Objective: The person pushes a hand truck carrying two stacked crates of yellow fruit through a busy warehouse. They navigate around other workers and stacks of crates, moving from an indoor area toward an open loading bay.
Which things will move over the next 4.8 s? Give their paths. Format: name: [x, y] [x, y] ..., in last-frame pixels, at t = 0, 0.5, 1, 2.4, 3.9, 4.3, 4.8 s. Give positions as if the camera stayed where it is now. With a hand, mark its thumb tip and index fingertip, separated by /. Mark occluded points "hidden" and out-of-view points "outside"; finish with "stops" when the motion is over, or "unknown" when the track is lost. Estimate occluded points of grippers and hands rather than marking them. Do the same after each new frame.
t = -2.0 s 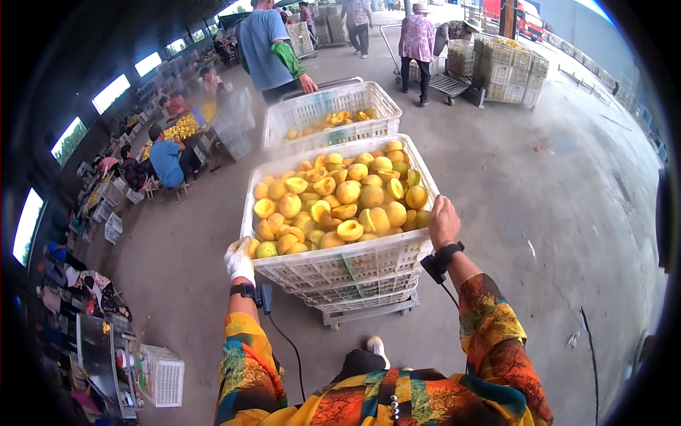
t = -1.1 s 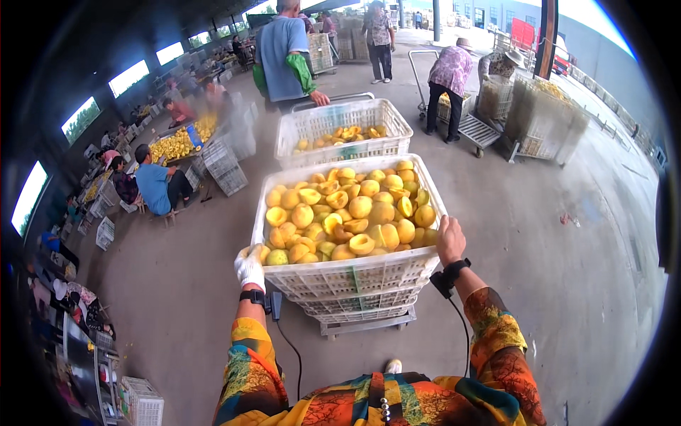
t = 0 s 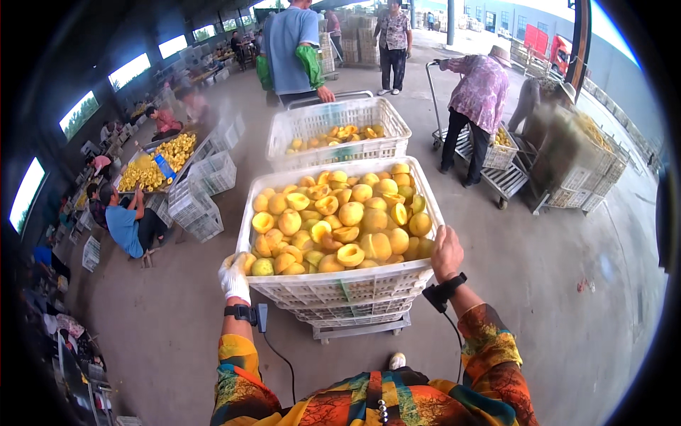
hand truck loaded with white crates of yellow fruit: [343, 232] [354, 197] [344, 200] [323, 259] [344, 240] [315, 255] [327, 251]
left hand: [244, 254]/[243, 253] [254, 226]/[253, 226] [256, 221]/[255, 221] [227, 279]/[226, 276] [242, 256]/[230, 254] [229, 266]/[220, 265] [229, 258]/[225, 263]
right hand: [441, 229]/[443, 234] [448, 201]/[449, 203] [440, 192]/[441, 199] [439, 246]/[443, 247] [446, 241]/[450, 240] [434, 257]/[441, 262] [444, 245]/[441, 256]

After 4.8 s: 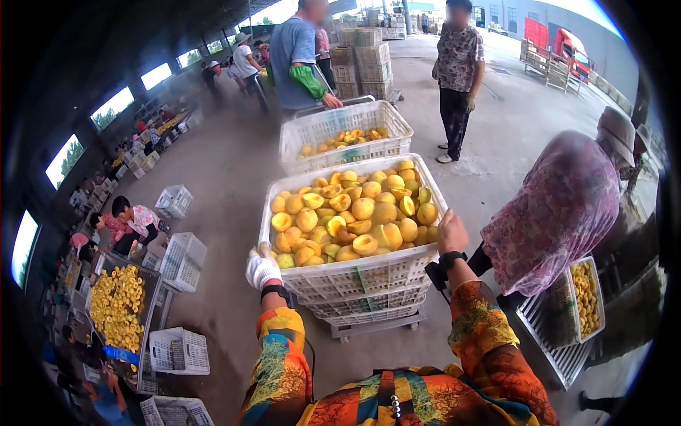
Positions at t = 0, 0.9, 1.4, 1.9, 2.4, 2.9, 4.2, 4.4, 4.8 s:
hand truck loaded with white crates of yellow fruit: [354, 227] [363, 223] [355, 234] [348, 233] [353, 232] [356, 232] [333, 245] [329, 248] [328, 250]
left hand: [266, 243]/[259, 251] [269, 248]/[264, 257] [269, 249]/[265, 257] [262, 251]/[258, 260] [266, 249]/[261, 258] [271, 249]/[264, 256] [252, 260]/[247, 269] [252, 261]/[247, 270] [262, 262]/[256, 267]

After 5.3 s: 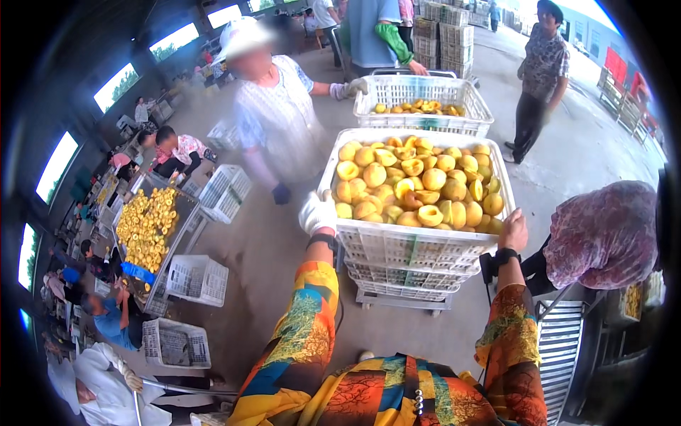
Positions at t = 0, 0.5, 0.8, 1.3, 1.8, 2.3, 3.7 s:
hand truck loaded with white crates of yellow fruit: [417, 197] [423, 192] [430, 191] [437, 189] [415, 195] [414, 196] [405, 200]
left hand: [327, 192]/[317, 199] [330, 189]/[320, 195] [336, 186]/[325, 191] [341, 184]/[330, 190] [324, 191]/[314, 198] [324, 191]/[314, 199] [323, 197]/[311, 202]
right hand: [516, 208]/[513, 219] [521, 208]/[517, 218] [524, 205]/[520, 216] [527, 203]/[523, 213] [514, 209]/[525, 207] [514, 208]/[515, 212] [505, 209]/[506, 215]

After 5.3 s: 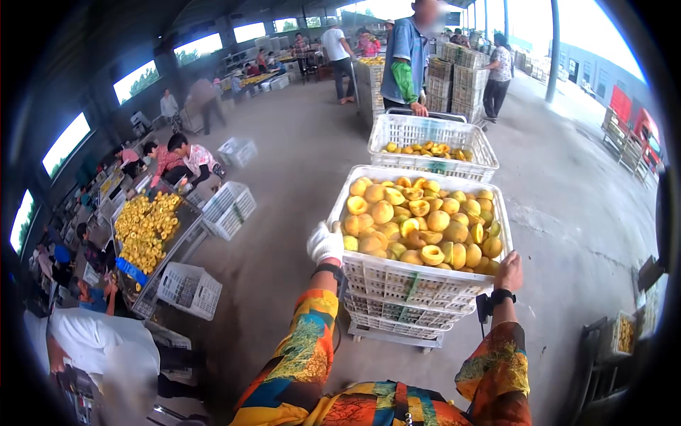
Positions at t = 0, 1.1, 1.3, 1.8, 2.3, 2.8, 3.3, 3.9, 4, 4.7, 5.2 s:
left hand: [338, 223]/[325, 227] [347, 223]/[340, 221] [347, 223]/[339, 220] stops

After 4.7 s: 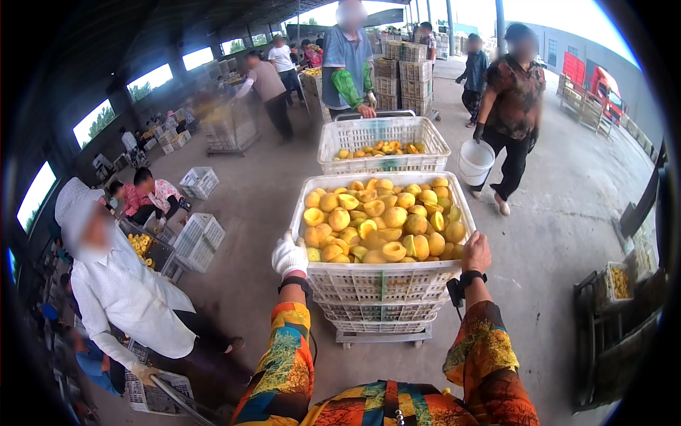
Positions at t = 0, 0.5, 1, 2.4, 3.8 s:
hand truck loaded with white crates of yellow fruit: [383, 230] [383, 229] [383, 230] [370, 238] [361, 252]
left hand: [300, 239]/[289, 233] [300, 239]/[290, 232] [300, 239]/[290, 233] [292, 245]/[281, 239] [286, 250]/[278, 246]
right hand: [476, 232]/[476, 239] [476, 231]/[476, 238] [476, 232]/[475, 239] [471, 238]/[471, 243] [467, 247]/[469, 253]

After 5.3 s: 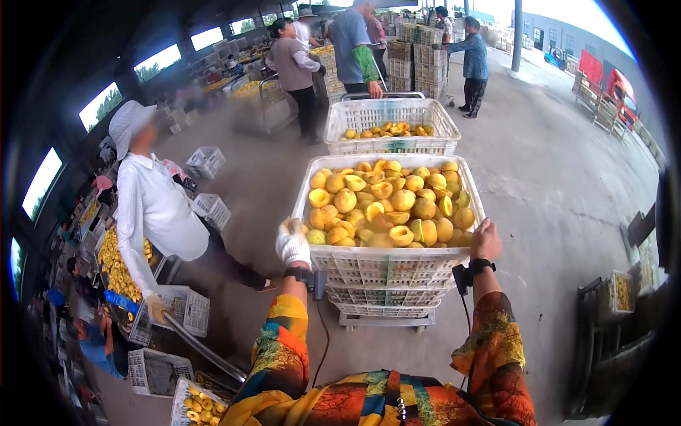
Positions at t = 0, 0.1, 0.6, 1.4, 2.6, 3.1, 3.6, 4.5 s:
hand truck loaded with white crates of yellow fruit: [389, 214] [385, 214] [375, 228] [412, 216] [360, 218] [363, 210] [393, 180] [379, 168]
left hand: [295, 222]/[290, 222] [293, 221]/[286, 220] [303, 231]/[292, 223] [321, 218]/[309, 213] [288, 221]/[282, 213] [294, 212]/[288, 206] [316, 194]/[308, 191] [309, 185]/[304, 181]
right hand: [487, 221]/[485, 228] [483, 218]/[480, 227] [478, 225]/[476, 235] [495, 218]/[492, 228] [465, 216]/[466, 225] [465, 208]/[466, 219] [479, 195]/[479, 202] [470, 186]/[470, 193]

